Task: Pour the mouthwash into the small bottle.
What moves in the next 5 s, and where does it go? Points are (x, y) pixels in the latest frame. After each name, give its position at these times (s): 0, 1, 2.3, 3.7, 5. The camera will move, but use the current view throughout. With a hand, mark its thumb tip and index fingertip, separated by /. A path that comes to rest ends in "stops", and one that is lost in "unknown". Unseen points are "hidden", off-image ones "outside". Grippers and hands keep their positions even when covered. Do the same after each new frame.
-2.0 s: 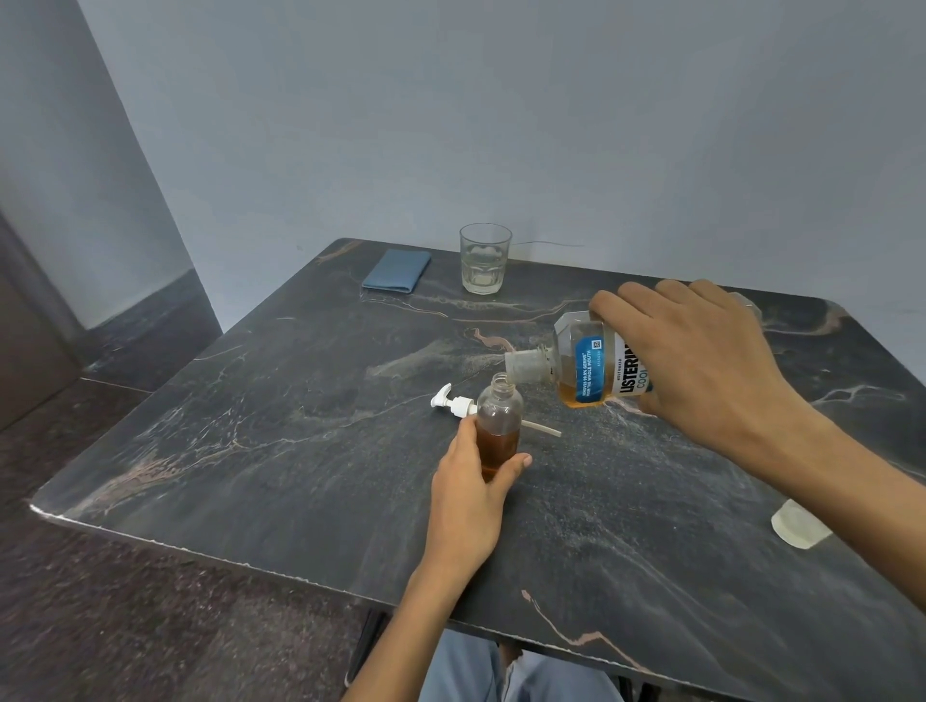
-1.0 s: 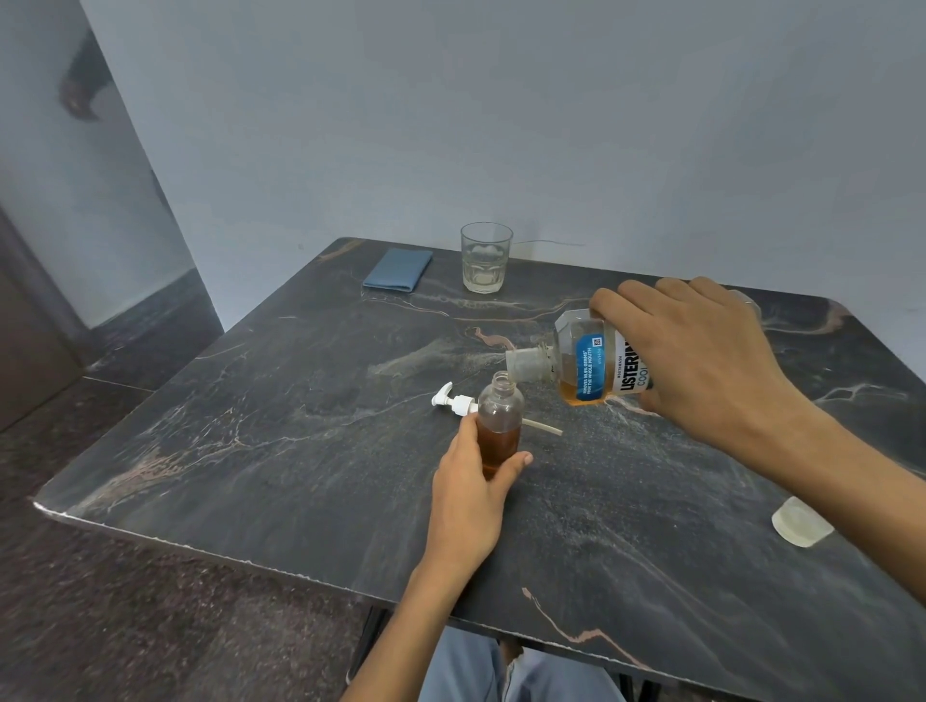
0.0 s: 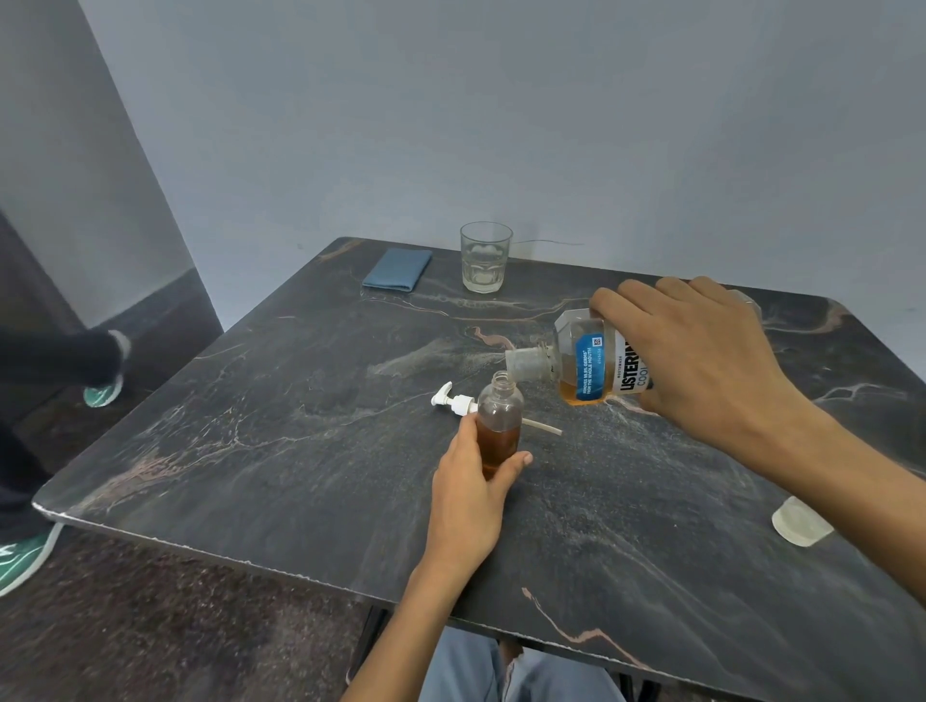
right hand: (636, 396)/(606, 312) (646, 387)/(608, 315) (648, 383)/(602, 309) (648, 379)/(604, 309) (652, 369)/(603, 309)

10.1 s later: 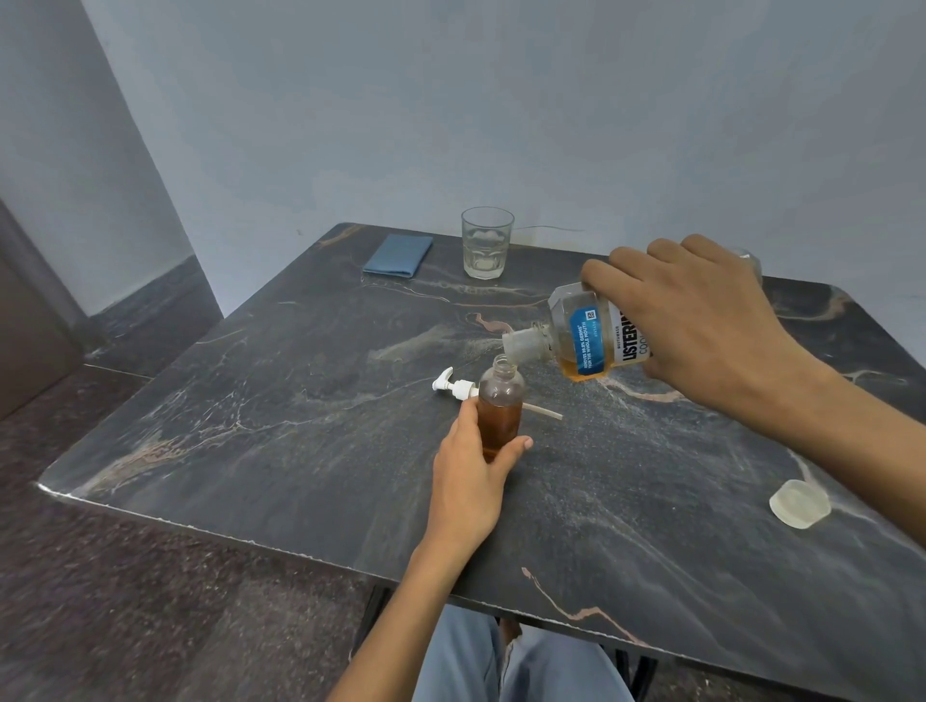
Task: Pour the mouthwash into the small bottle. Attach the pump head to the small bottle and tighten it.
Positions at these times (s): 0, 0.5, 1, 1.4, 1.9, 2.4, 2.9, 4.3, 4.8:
Listerine mouthwash bottle: (629, 323) (629, 323) (629, 323) (629, 322) (629, 322) (628, 321) (627, 319) (750, 425) (741, 431)
right hand: (656, 345)/(600, 280) (652, 343)/(599, 281) (651, 345)/(600, 280) (648, 343)/(597, 280) (657, 344)/(607, 283) (647, 343)/(595, 278) (657, 345)/(601, 279) (665, 425)/(758, 387) (661, 437)/(755, 402)

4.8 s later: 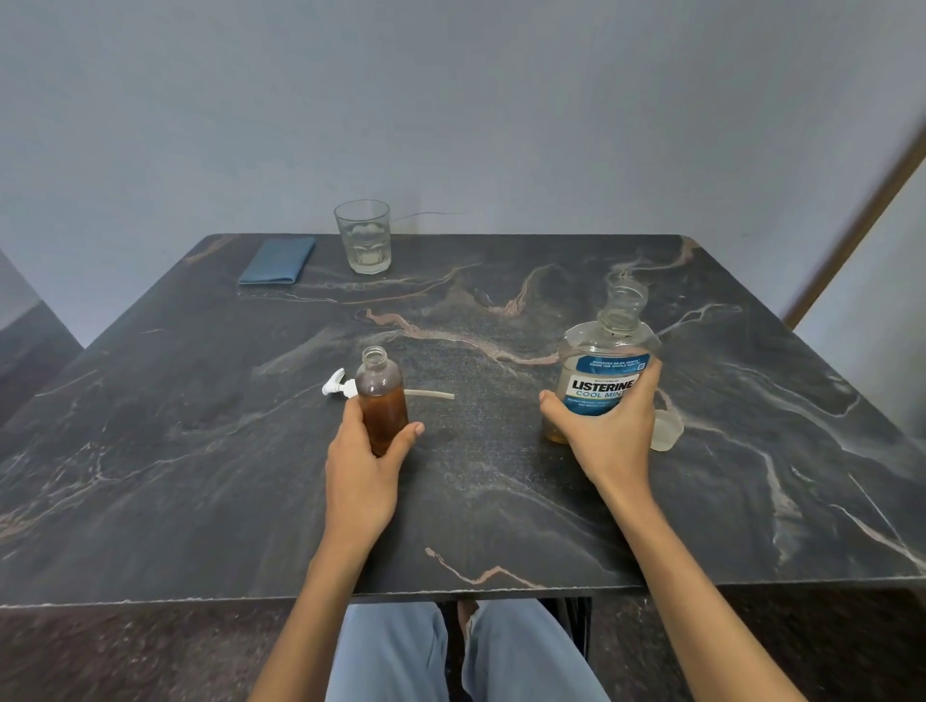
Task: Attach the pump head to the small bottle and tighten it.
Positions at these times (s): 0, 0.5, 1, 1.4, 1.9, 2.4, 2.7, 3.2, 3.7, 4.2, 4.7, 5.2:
white pump head with tube: (352, 388) (352, 388) (352, 388) (352, 388) (372, 300) (405, 160) (381, 229) (368, 328) (368, 346) (368, 350) stops
right hand: (540, 396)/(611, 349) (534, 393)/(698, 329) (471, 340)/(483, 320) (365, 374)/(358, 349) (362, 303)/(355, 288) (422, 145)/(395, 120) (395, 212)/(369, 192) (378, 320)/(358, 305) (376, 339)/(352, 323) (370, 352)/(360, 337) (347, 365)/(357, 324) (376, 356)/(358, 329)

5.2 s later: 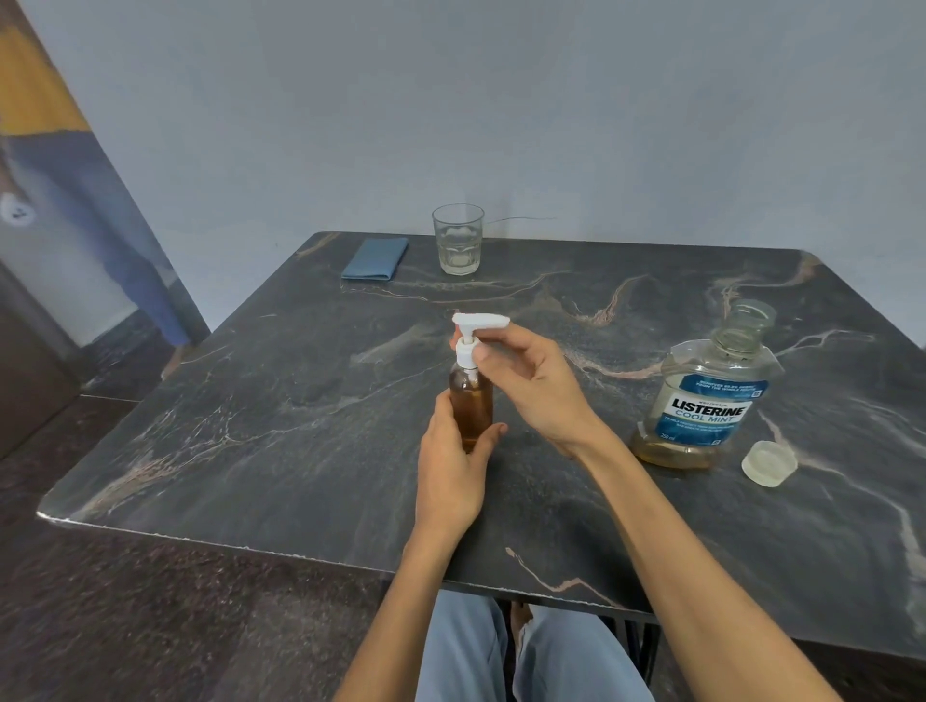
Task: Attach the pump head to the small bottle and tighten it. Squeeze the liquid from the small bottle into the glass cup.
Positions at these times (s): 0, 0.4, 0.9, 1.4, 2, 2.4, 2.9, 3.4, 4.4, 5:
small clear bottle: (472, 402) (470, 403) (471, 402) (471, 402) (470, 402) (470, 402) (469, 400) (470, 398) (474, 399) (485, 379)
white pump head with tube: (467, 352) (468, 351) (469, 351) (470, 352) (468, 354) (466, 353) (467, 350) (470, 349) (472, 349) (494, 324)
left hand: (505, 419)/(473, 386) (506, 419)/(474, 386) (504, 420)/(477, 388) (505, 419)/(475, 386) (504, 419)/(477, 392) (503, 418)/(477, 391) (498, 420)/(474, 389) (501, 422)/(473, 389) (476, 424)/(465, 410) (480, 411)/(461, 368)
right hand: (472, 355)/(459, 328) (468, 351)/(464, 300) (457, 366)/(453, 329) (457, 366)/(445, 331) (459, 351)/(450, 332) (454, 348)/(453, 344) (453, 346)/(460, 335) (456, 358)/(466, 334) (451, 407)/(472, 332) (446, 376)/(483, 315)

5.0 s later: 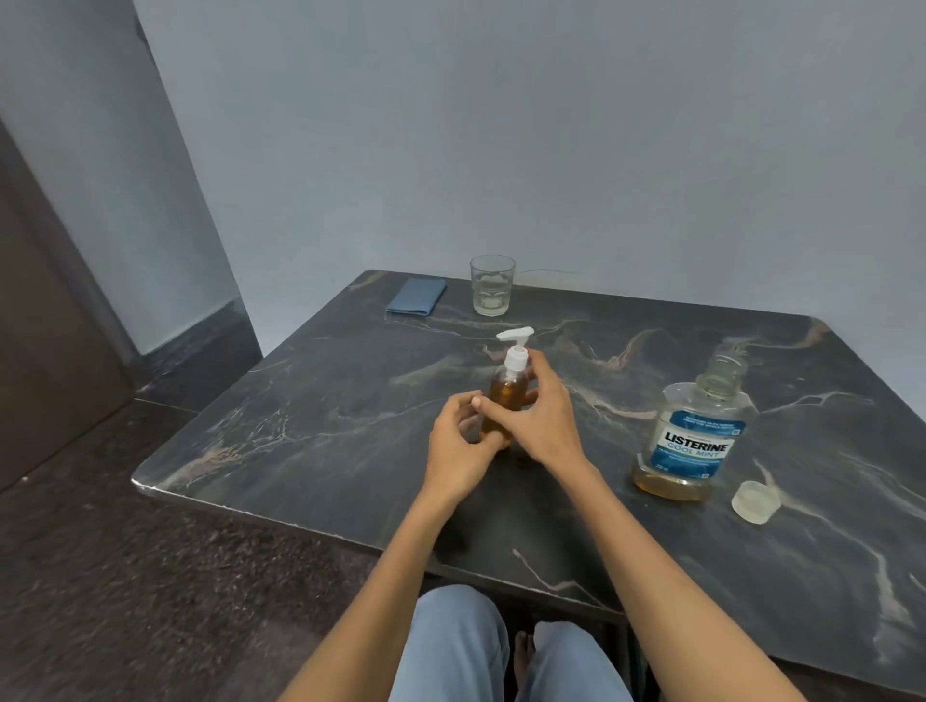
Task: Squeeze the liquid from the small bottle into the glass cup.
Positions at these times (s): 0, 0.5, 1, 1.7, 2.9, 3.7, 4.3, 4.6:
small clear bottle: (505, 404) (549, 378) (553, 372) (555, 379) (509, 436) (503, 440) stops
white pump head with tube: (517, 358) (565, 332) (569, 330) (566, 338) (500, 370) (480, 382) (477, 379) (471, 386)
clear glass cup: (492, 285) (492, 285) (491, 283) (485, 284) (423, 411) stops
left hand: (499, 432)/(486, 393) (483, 328)/(464, 307) (509, 298)/(451, 282) (509, 282)/(471, 270) (462, 414)/(410, 382) (461, 419)/(410, 384) (463, 423)/(411, 382) (460, 427)/(415, 380)
right hand: (473, 397)/(508, 350) (523, 361)/(544, 323) (533, 359)/(572, 314) (534, 344)/(585, 300) (472, 394)/(495, 327) (467, 410)/(462, 360) (466, 409)/(452, 355) (464, 415)/(446, 363)

